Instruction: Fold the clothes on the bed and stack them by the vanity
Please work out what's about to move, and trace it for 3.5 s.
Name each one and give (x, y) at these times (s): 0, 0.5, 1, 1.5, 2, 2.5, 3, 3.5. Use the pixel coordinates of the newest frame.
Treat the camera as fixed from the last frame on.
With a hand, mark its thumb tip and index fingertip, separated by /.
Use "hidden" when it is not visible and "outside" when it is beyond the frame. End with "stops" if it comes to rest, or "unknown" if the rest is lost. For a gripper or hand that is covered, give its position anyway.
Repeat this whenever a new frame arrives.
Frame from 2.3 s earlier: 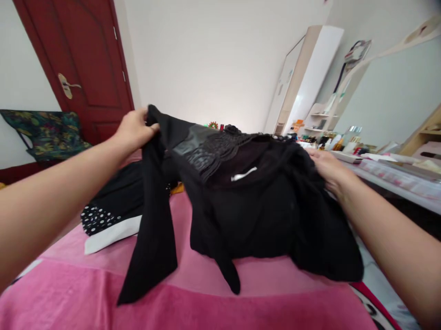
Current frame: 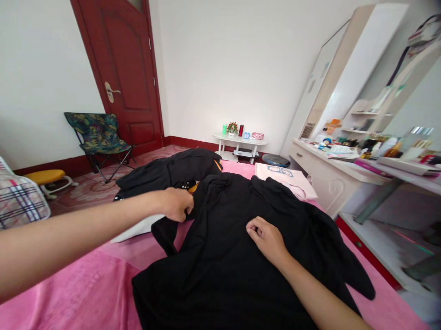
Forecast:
black long-sleeved top with lace panel: (241, 247) (243, 246) (247, 233) (246, 229) (248, 227) (247, 223) (248, 230) (249, 236)
left hand: (181, 213)/(188, 215) (166, 142)/(162, 142) (217, 185)/(216, 183) (212, 181)/(211, 181) (219, 181)/(215, 178) (216, 162)/(219, 159) (198, 224)/(197, 215) (173, 250)/(187, 244)
right hand: (252, 229)/(249, 232) (252, 229)/(249, 232) (271, 195)/(270, 190) (286, 187)/(285, 191) unknown

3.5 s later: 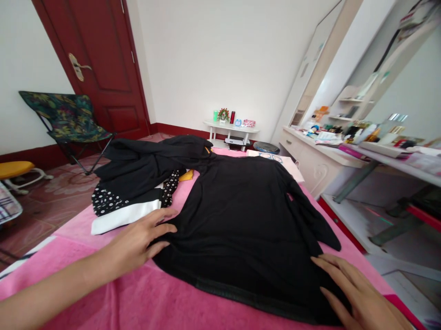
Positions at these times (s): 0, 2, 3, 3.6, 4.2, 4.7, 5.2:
black long-sleeved top with lace panel: (241, 220) (246, 234) (237, 215) (233, 218) (227, 225) (230, 224) hidden
left hand: (164, 239)/(178, 232) (184, 246)/(190, 246) (218, 172)/(213, 167) (230, 181)/(227, 174) (191, 183)/(193, 182) (162, 151)/(161, 150) unknown
right hand: (326, 288)/(312, 261) (313, 265)/(303, 259) (253, 177)/(255, 169) (241, 181)/(245, 176) (238, 189)/(243, 182) (234, 189)/(230, 189) (222, 199)/(218, 198)

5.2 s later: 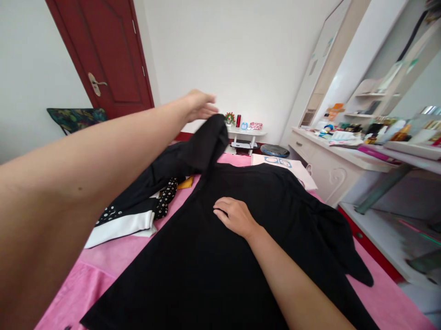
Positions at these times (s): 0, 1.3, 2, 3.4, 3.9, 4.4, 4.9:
black long-sleeved top with lace panel: hidden (247, 242) (256, 232) (248, 217) (245, 232) (246, 246) (250, 241)
right hand: (218, 210)/(214, 209) (242, 181)/(239, 175) (259, 184)/(253, 177) (232, 171)/(227, 167) (226, 175)/(230, 170) (243, 199)/(236, 191) (249, 197)/(241, 193)

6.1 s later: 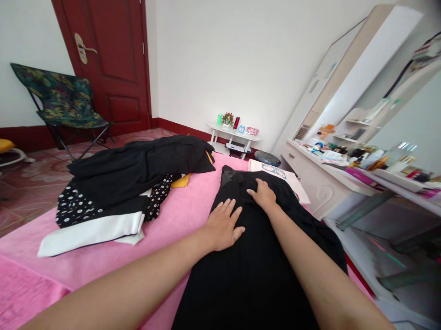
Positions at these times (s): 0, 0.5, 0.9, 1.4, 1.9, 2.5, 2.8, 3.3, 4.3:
black long-sleeved top with lace panel: (254, 243) (255, 245) (255, 245) (259, 255) (258, 252) (259, 258) (258, 258) (262, 259) (254, 271)
right hand: (250, 190)/(256, 181) (257, 193)/(258, 185) (284, 222)/(289, 215) (311, 226)/(315, 228) (312, 219)/(313, 216) (284, 228)/(282, 209) (261, 234)/(262, 219) (302, 175)/(299, 175) (262, 296)/(252, 260)

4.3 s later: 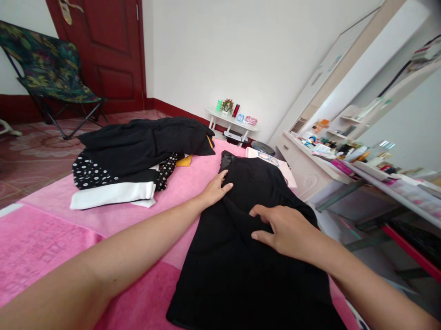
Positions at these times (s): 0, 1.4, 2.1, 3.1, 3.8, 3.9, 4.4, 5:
black long-sleeved top with lace panel: (248, 229) (251, 223) hidden (247, 226) (251, 221) (253, 221) (235, 216) (236, 205)
left hand: (232, 184)/(228, 170) (226, 242)/(225, 240) (252, 214)/(252, 200) (243, 206)/(253, 205) (244, 148)/(253, 151) (246, 142)/(254, 146) (210, 157)/(214, 162) (246, 193)/(249, 183)
right hand: (254, 240)/(248, 220) (259, 251)/(258, 254) unknown

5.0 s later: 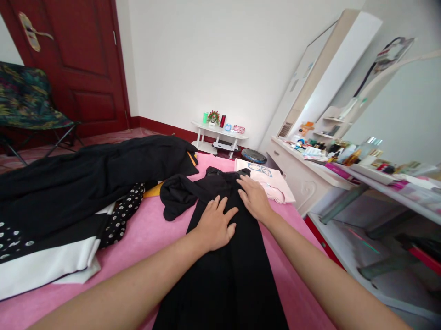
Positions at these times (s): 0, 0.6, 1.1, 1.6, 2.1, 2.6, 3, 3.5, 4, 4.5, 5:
black long-sleeved top with lace panel: (224, 243) (222, 264) (222, 264) (222, 264) (216, 260) (221, 267) (227, 272) (227, 268) (223, 255) (223, 248) (224, 266)
left hand: (235, 225)/(237, 209) (233, 225)/(236, 209) (231, 227)/(234, 208) (229, 223)/(233, 207) (182, 193)/(174, 170) (194, 165)/(200, 165) outside outside (221, 214)/(220, 205) (215, 202)/(213, 195) (221, 215)/(217, 197)
right hand: (241, 191)/(237, 182) (234, 195)/(235, 187) (247, 311)/(239, 269) (230, 239)/(215, 223) (226, 208)/(228, 199) (236, 203)/(232, 198) (265, 199)/(248, 195) (252, 210)/(247, 199) (246, 206)/(243, 209) (239, 178)/(242, 186) (237, 203)/(239, 190)

